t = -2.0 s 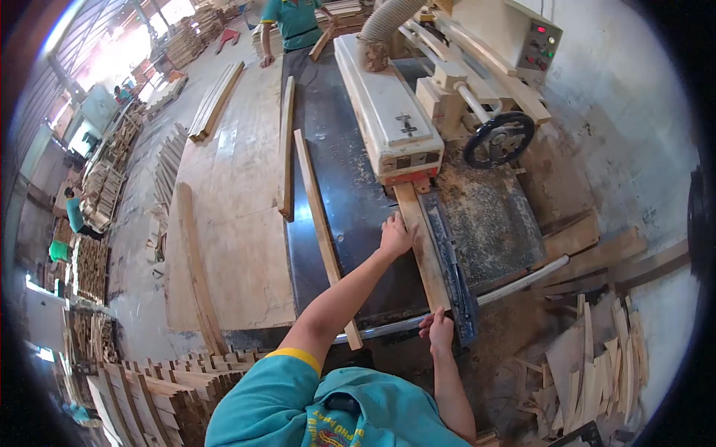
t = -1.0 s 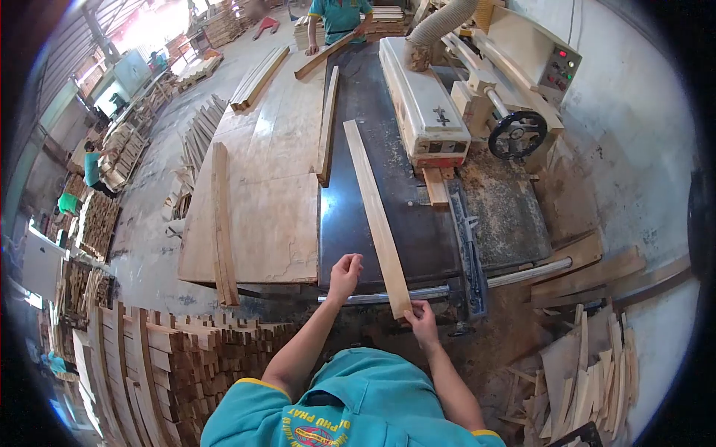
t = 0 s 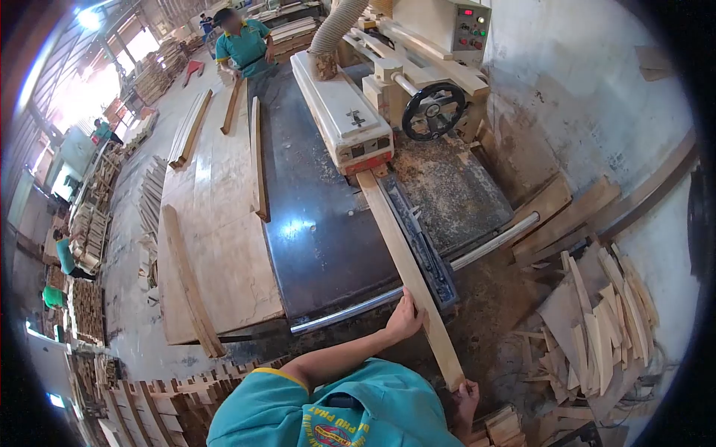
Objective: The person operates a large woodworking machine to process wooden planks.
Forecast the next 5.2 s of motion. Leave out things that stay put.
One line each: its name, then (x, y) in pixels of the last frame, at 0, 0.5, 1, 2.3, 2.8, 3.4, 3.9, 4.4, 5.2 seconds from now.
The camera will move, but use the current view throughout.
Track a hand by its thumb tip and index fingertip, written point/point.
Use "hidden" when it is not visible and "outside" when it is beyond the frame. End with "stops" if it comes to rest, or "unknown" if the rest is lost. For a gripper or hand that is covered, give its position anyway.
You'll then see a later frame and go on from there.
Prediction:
wooden plank: (409, 274) (404, 256) (390, 225) (345, 182) (345, 182) hidden hidden hidden hidden
wooden plank: (258, 156) (258, 156) (258, 156) (252, 153) (287, 203) (357, 281) (413, 292) (413, 271) (395, 221)
left hand: (424, 309)/(405, 285) (417, 276)/(394, 257) (396, 232)/(373, 215) (256, 210)/(263, 208) (333, 283)/(342, 290) (374, 305)/(354, 289) (423, 319)/(408, 293) (425, 291)/(402, 272) (394, 226)/(372, 209)
right hand: (462, 384)/(465, 381) (453, 362)/(456, 356) (434, 319)/(423, 328) (389, 262)/(380, 278) (366, 293)/(364, 291) (439, 366)/(441, 362) (462, 394)/(462, 391) (460, 378)/(464, 367) (433, 314)/(421, 327)

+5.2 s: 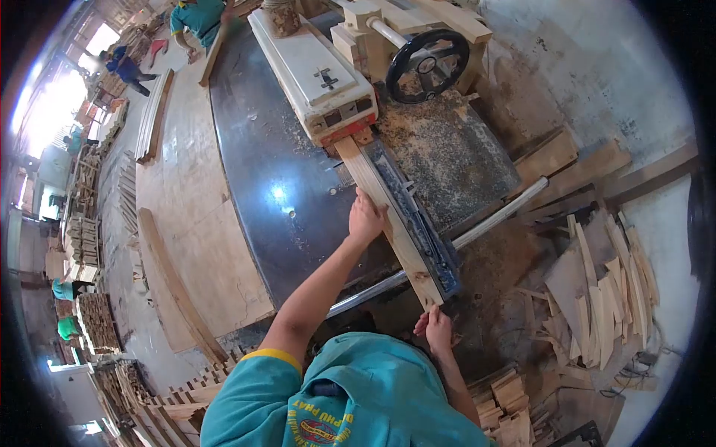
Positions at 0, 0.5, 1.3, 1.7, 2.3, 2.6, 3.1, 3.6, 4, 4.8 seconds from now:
wooden plank: (386, 218) (356, 194) (299, 199) (299, 199) hidden hidden hidden hidden hidden hidden
wooden plank: (174, 288) (174, 288) (174, 288) (180, 294) (223, 299) (240, 312) (314, 316) (401, 289) (411, 275) (385, 220)
left hand: (385, 206)/(357, 187) (356, 179)/(340, 168) (225, 327)/(230, 322) (219, 368)/(219, 355) (288, 344)/(289, 334) (318, 355)/(323, 342) (327, 312)/(298, 302) (407, 297)/(384, 273) (420, 279)/(396, 259) (381, 204)/(355, 187)
right hand: (436, 305)/(423, 319) (412, 260)/(400, 275) (353, 227)/(342, 236) (380, 302)/(373, 306) (334, 344)/(333, 336) (331, 347)/(328, 337) (441, 349)/(439, 343) (463, 379)/(464, 370) (469, 372)/(471, 362) (441, 315)/(435, 319)

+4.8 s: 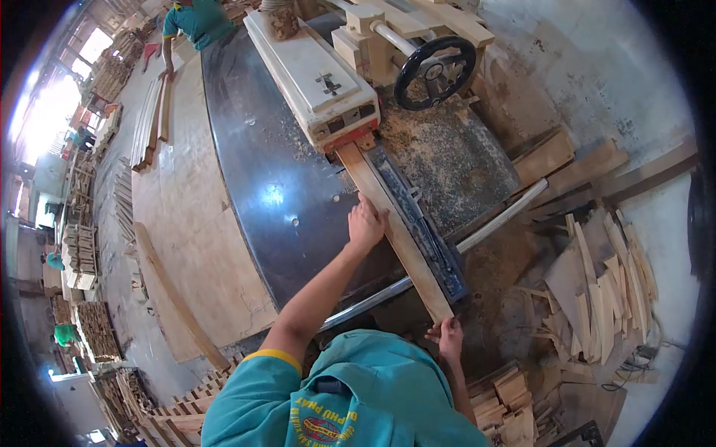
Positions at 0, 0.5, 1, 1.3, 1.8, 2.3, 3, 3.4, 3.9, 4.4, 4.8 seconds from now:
wooden plank: (394, 229) (374, 207) (341, 200) (310, 219) (310, 219) hidden hidden hidden hidden hidden hidden
wooden plank: (174, 299) (174, 299) (174, 299) (174, 299) (191, 300) (248, 300) (348, 289) (388, 309) (421, 275) (408, 256) (394, 229)
left hand: (386, 211)/(360, 194) (358, 175)/(340, 165) (276, 281)/(271, 278) (239, 356)/(243, 351) (237, 359)/(240, 354) (331, 373)/(321, 363) (345, 311)/(327, 299) (391, 318)/(382, 309) (425, 289)/(416, 276) (414, 259)/(390, 241) (387, 211)/(366, 197)
right hand: (447, 318)/(441, 322) (425, 275)/(411, 294) (397, 231)/(385, 248) (379, 229)/(370, 241) (352, 304)/(350, 311) (329, 371)/(326, 360) (458, 349)/(439, 355) (469, 391)/(475, 375) (471, 378)/(475, 366) (466, 357)/(465, 347) (448, 322)/(439, 325)

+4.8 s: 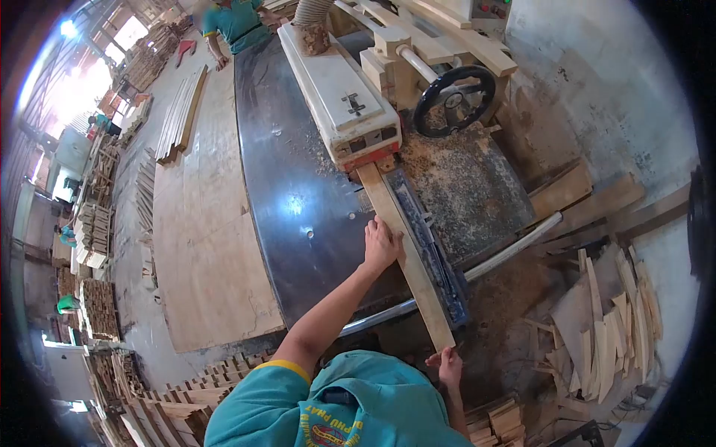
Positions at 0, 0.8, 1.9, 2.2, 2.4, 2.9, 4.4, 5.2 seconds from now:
wooden plank: (405, 251) (388, 223) (203, 52) stops
metal caliper: (432, 227) (432, 227) (428, 228) (426, 232) (373, 239) (346, 267) stops
left hand: (399, 234)/(380, 217) (337, 247)/(331, 237) (308, 302)/(307, 295) stops
right hand: (447, 348)/(439, 350) (420, 279)/(403, 294) (421, 249)/(424, 240) (420, 245)/(422, 240) (370, 254)/(371, 247) (339, 276)/(346, 266) (348, 278)/(350, 269) (347, 276)/(350, 265)

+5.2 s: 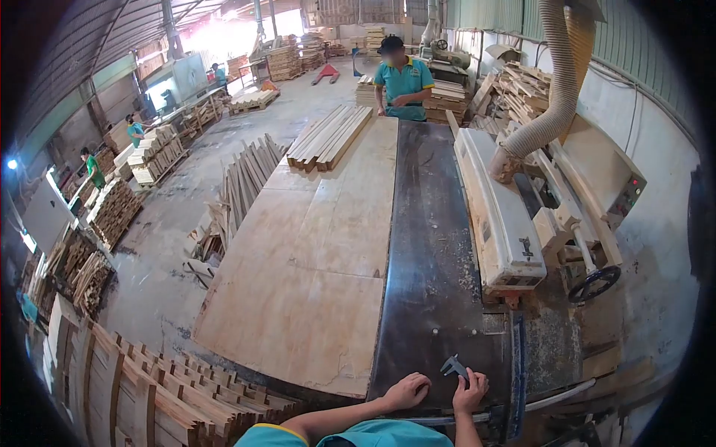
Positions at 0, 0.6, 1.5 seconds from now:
left hand: (427, 388)/(428, 384) (391, 303)/(389, 299) (333, 201)/(320, 196)

